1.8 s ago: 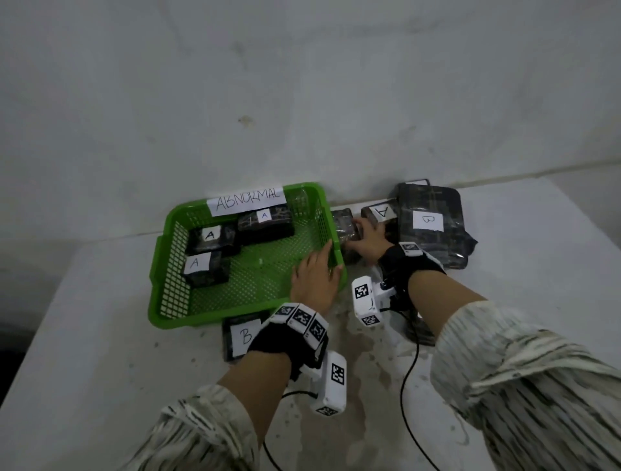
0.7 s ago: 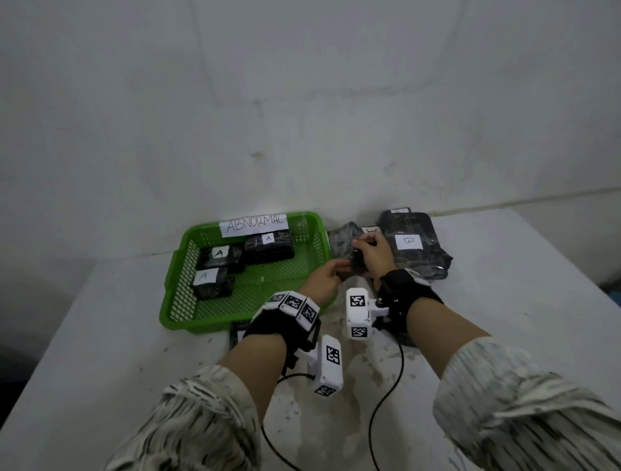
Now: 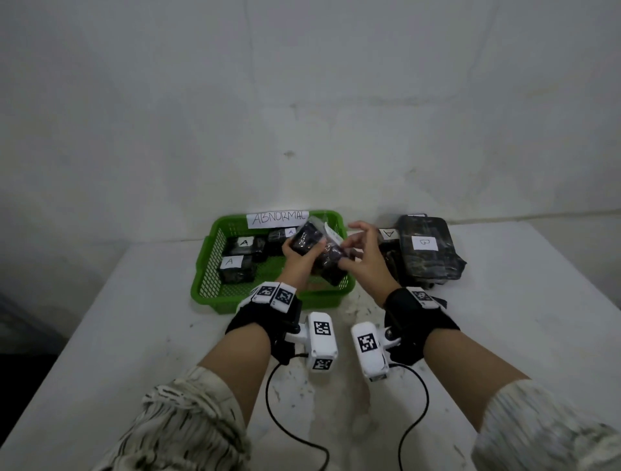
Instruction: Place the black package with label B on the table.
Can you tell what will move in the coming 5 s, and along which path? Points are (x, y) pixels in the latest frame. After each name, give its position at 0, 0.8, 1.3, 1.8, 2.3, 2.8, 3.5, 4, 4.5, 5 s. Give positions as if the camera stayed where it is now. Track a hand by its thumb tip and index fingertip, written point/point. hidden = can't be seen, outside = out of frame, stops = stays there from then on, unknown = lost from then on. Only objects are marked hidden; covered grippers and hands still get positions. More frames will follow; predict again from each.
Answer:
black package with label B: (321, 252) (317, 288) (322, 306) (323, 282) (321, 269) (319, 271) (322, 289) (304, 284) (322, 281) (316, 279)
left hand: (324, 240)/(297, 238) (299, 276)/(294, 264) (313, 291)/(304, 280) (316, 281)/(306, 261) (312, 282)/(304, 261) (312, 292)/(301, 264) (315, 276)/(300, 257) (309, 264)/(288, 243) (304, 255)/(299, 237) (310, 253)/(291, 236)
right hand: (341, 263)/(349, 228) (318, 296)/(331, 282) (322, 280)/(313, 295) (320, 287)/(319, 274) (318, 294)/(322, 262) (321, 292)/(327, 263) (314, 303)/(320, 281) (328, 264)/(320, 260) (317, 254)/(313, 257) (316, 257)/(310, 253)

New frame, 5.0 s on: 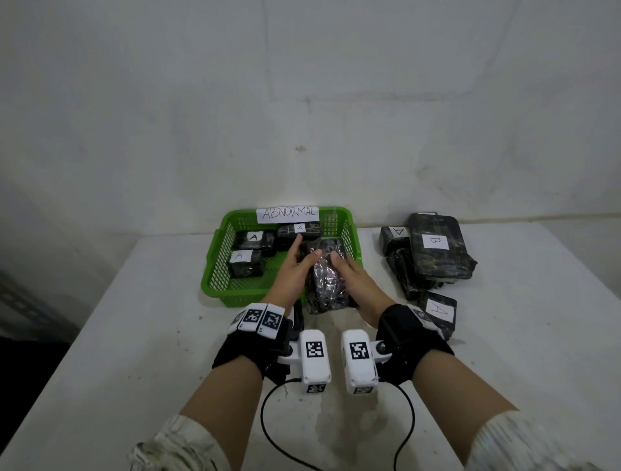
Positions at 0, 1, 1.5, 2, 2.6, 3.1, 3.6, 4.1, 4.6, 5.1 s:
black package with label B: (327, 275) (326, 257) (328, 257) (330, 257) (333, 256) (324, 256) (315, 253) (322, 263) (321, 279) (316, 264)
left hand: (321, 249)/(302, 232) (328, 256)/(311, 242) (301, 239)/(316, 240) (321, 248)/(321, 245) (320, 266)/(313, 239) (303, 240)/(310, 241) (322, 266)/(308, 238) (313, 249)/(305, 245) (317, 250)/(307, 249) (315, 258)/(301, 245)
right hand: (328, 253)/(321, 249) (322, 272)/(329, 246) (326, 246)/(339, 230) (334, 245)/(334, 234) (364, 217)/(339, 235) (328, 256)/(331, 237) (325, 257)/(327, 235) (321, 268)/(344, 242) (324, 252)/(334, 250) (313, 278)/(329, 239)

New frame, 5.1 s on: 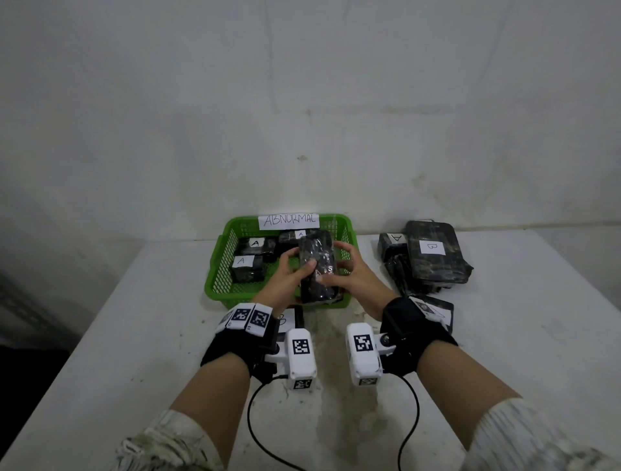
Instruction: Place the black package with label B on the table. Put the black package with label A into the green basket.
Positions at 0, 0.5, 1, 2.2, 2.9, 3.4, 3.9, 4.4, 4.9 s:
black package with label B: (317, 265) (314, 264) (323, 269) (338, 331) (316, 329) (319, 336) stops
left hand: (316, 261)/(302, 248) (313, 245)/(303, 248) (320, 255)/(306, 246) (337, 331)/(327, 343) (310, 338)/(298, 346) (311, 297)/(307, 307) (358, 242)/(344, 236) (362, 251)/(347, 234) (363, 253)/(347, 235)
right hand: (314, 279)/(329, 242) (333, 259)/(330, 243) (330, 252)/(322, 260) (340, 301)/(359, 321) (328, 332)/(325, 318) (353, 304)/(356, 309) (382, 252)/(384, 244) (378, 250)/(383, 233) (381, 255)/(382, 248)

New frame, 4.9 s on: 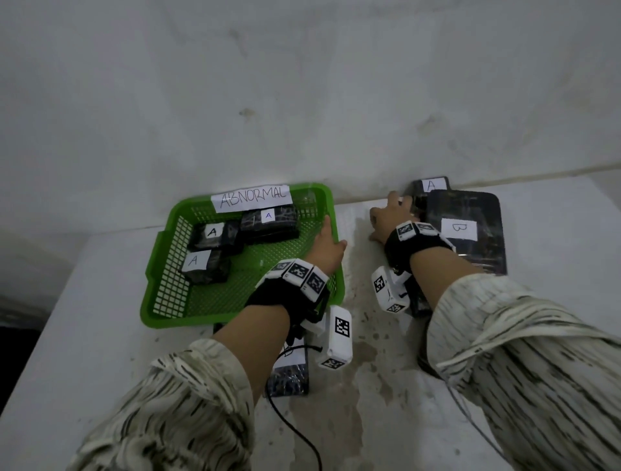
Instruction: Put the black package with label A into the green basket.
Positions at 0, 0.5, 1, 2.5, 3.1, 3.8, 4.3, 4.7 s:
black package with label A: (390, 216) (346, 196) (281, 252) (265, 287) (268, 302) (267, 292) (272, 295) (269, 309)
left hand: (345, 242)/(325, 215) (323, 199)/(319, 197) (279, 229)/(275, 207) (259, 252)/(265, 245) (268, 251)/(276, 246) (274, 265)/(277, 248) (270, 279)/(261, 242) (283, 259)/(264, 247)
right hand: (374, 234)/(376, 222) (338, 224)/(344, 167) (292, 237)/(307, 188) (296, 238)/(290, 235) (272, 252)/(289, 238) (273, 277)/(289, 232) (305, 240)/(303, 246) (280, 271)/(296, 260)

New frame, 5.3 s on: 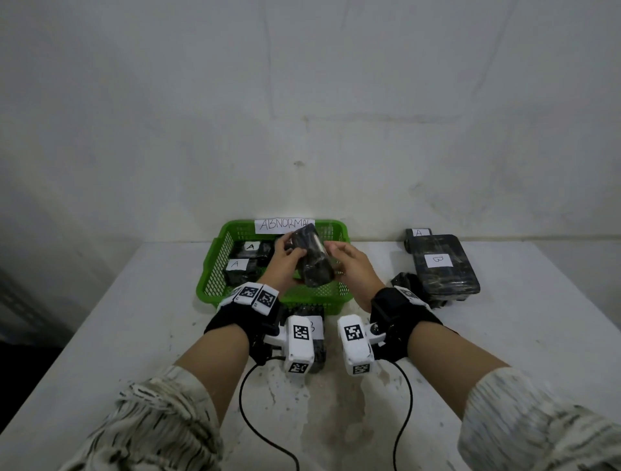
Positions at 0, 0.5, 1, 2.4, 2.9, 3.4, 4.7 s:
black package with label A: (310, 255) (313, 265) (323, 263) (313, 259) (326, 252) (328, 249) (320, 257)
left hand: (308, 254)/(302, 237) (316, 237)/(305, 245) (320, 244)/(319, 236) (317, 261)/(305, 245) (308, 252)/(308, 253) (322, 244)/(315, 243) (313, 245)/(316, 238)
right hand: (328, 248)/(324, 243) (324, 256)/(326, 237) (319, 250)/(316, 245) (321, 259)/(313, 249) (339, 235)/(332, 244) (348, 232)/(325, 255) (317, 263)/(319, 246)

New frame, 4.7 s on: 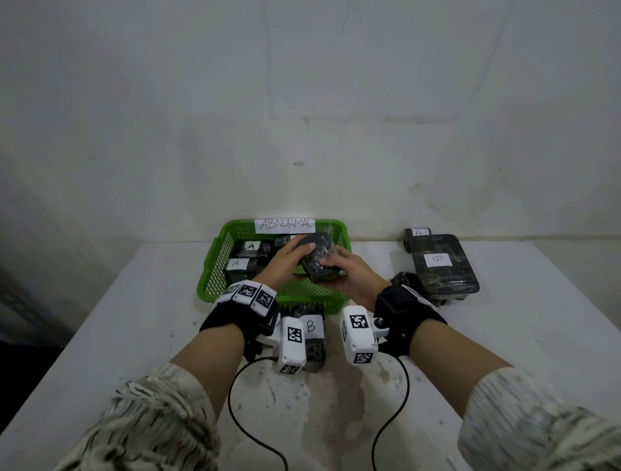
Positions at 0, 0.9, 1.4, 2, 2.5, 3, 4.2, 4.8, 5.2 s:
black package with label A: (319, 256) (299, 272) (284, 262) stops
black package with label A: (417, 236) (417, 236) (417, 236) (417, 236) (417, 236) hidden (383, 231) (330, 255) (318, 263)
left hand: (312, 244)/(316, 238) (281, 272)/(275, 260) (223, 258)/(214, 244) (220, 269)/(214, 241) (321, 243)/(311, 224) (352, 246)/(337, 228) (350, 244)/(338, 237) (320, 247)/(320, 245) (310, 258)/(310, 253)
right hand: (317, 262)/(319, 245) (306, 273)/(322, 266) (286, 262)/(290, 267) (297, 255)/(300, 259) (366, 229)/(379, 222) (401, 236)/(405, 236) (382, 226)/(395, 213) (338, 238)/(334, 247) (321, 259)/(322, 253)

